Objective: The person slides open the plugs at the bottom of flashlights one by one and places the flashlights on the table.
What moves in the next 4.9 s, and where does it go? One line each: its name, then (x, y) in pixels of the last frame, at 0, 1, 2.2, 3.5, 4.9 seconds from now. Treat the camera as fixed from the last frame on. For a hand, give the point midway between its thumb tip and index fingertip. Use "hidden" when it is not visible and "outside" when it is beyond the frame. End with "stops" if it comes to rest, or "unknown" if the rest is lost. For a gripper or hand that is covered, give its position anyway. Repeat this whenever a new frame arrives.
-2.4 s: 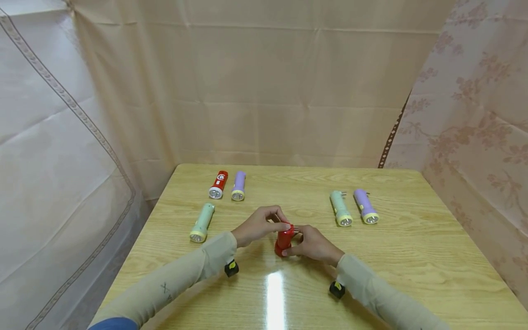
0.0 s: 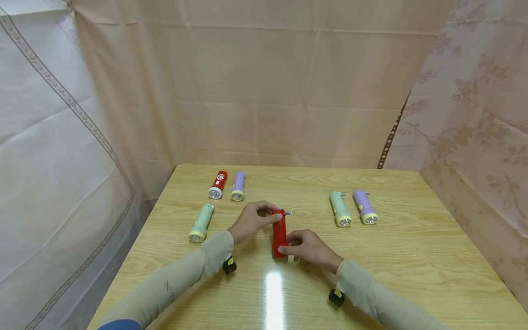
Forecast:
plain red flashlight: (279, 235) (278, 233) (291, 223) (311, 213) (316, 211)
left hand: (281, 214) (279, 212) (292, 203) (311, 195) (315, 193)
right hand: (281, 246) (282, 247) (295, 236) (315, 224) (323, 221)

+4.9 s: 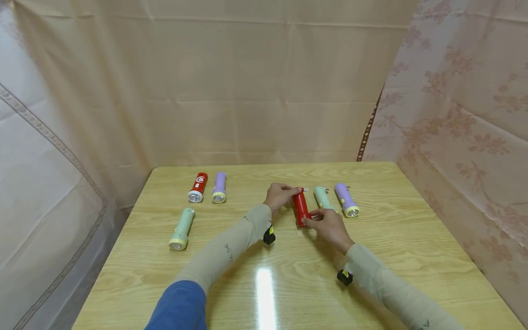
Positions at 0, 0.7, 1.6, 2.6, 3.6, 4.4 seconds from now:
left hand: (299, 190) (300, 189) (303, 194) (299, 195) (272, 221) (265, 235)
right hand: (307, 218) (309, 214) (310, 213) (310, 212) (297, 224) (286, 242)

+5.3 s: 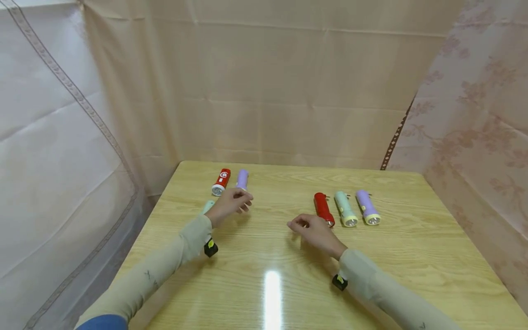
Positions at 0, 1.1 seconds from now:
left hand: (252, 196) (236, 170)
right hand: (290, 225) (261, 207)

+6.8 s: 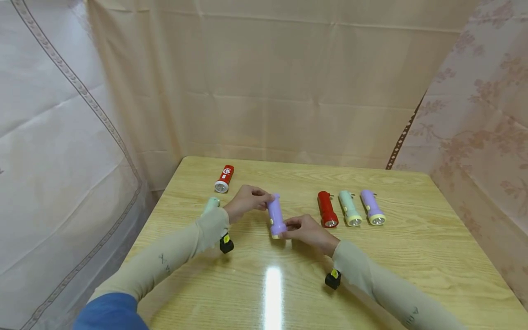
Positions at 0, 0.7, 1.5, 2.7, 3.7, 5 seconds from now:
purple flashlight: (276, 216) (280, 224) (282, 228) (283, 233) stops
left hand: (273, 198) (279, 205) (284, 213) (285, 225) (286, 220) (287, 221)
right hand: (281, 230) (284, 238) (284, 238) stops

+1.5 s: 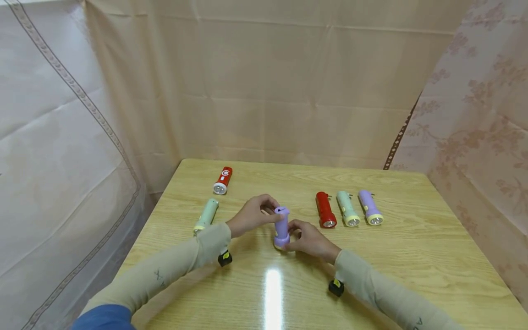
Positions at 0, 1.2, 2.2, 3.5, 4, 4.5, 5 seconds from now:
left hand: (283, 213) (284, 226) stops

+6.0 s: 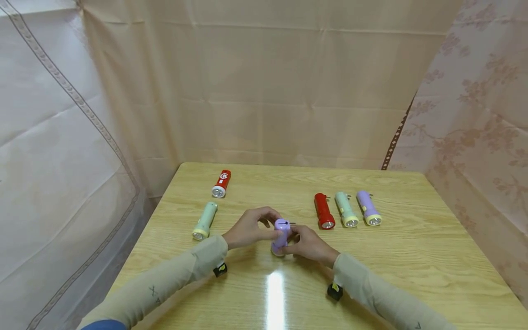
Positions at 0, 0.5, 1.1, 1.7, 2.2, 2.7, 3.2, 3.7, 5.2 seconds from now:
purple flashlight: (280, 237) (276, 233) (275, 233) (275, 231) (281, 223) (286, 217) (291, 211) (293, 210) (296, 210)
left hand: (283, 228) (276, 216) (273, 215) (275, 212) (279, 205) (286, 199) (290, 194) (292, 193) (296, 197)
right hand: (279, 244) (278, 245) (278, 247) (278, 246) (284, 236) (291, 229) (294, 223) (296, 220) (301, 217)

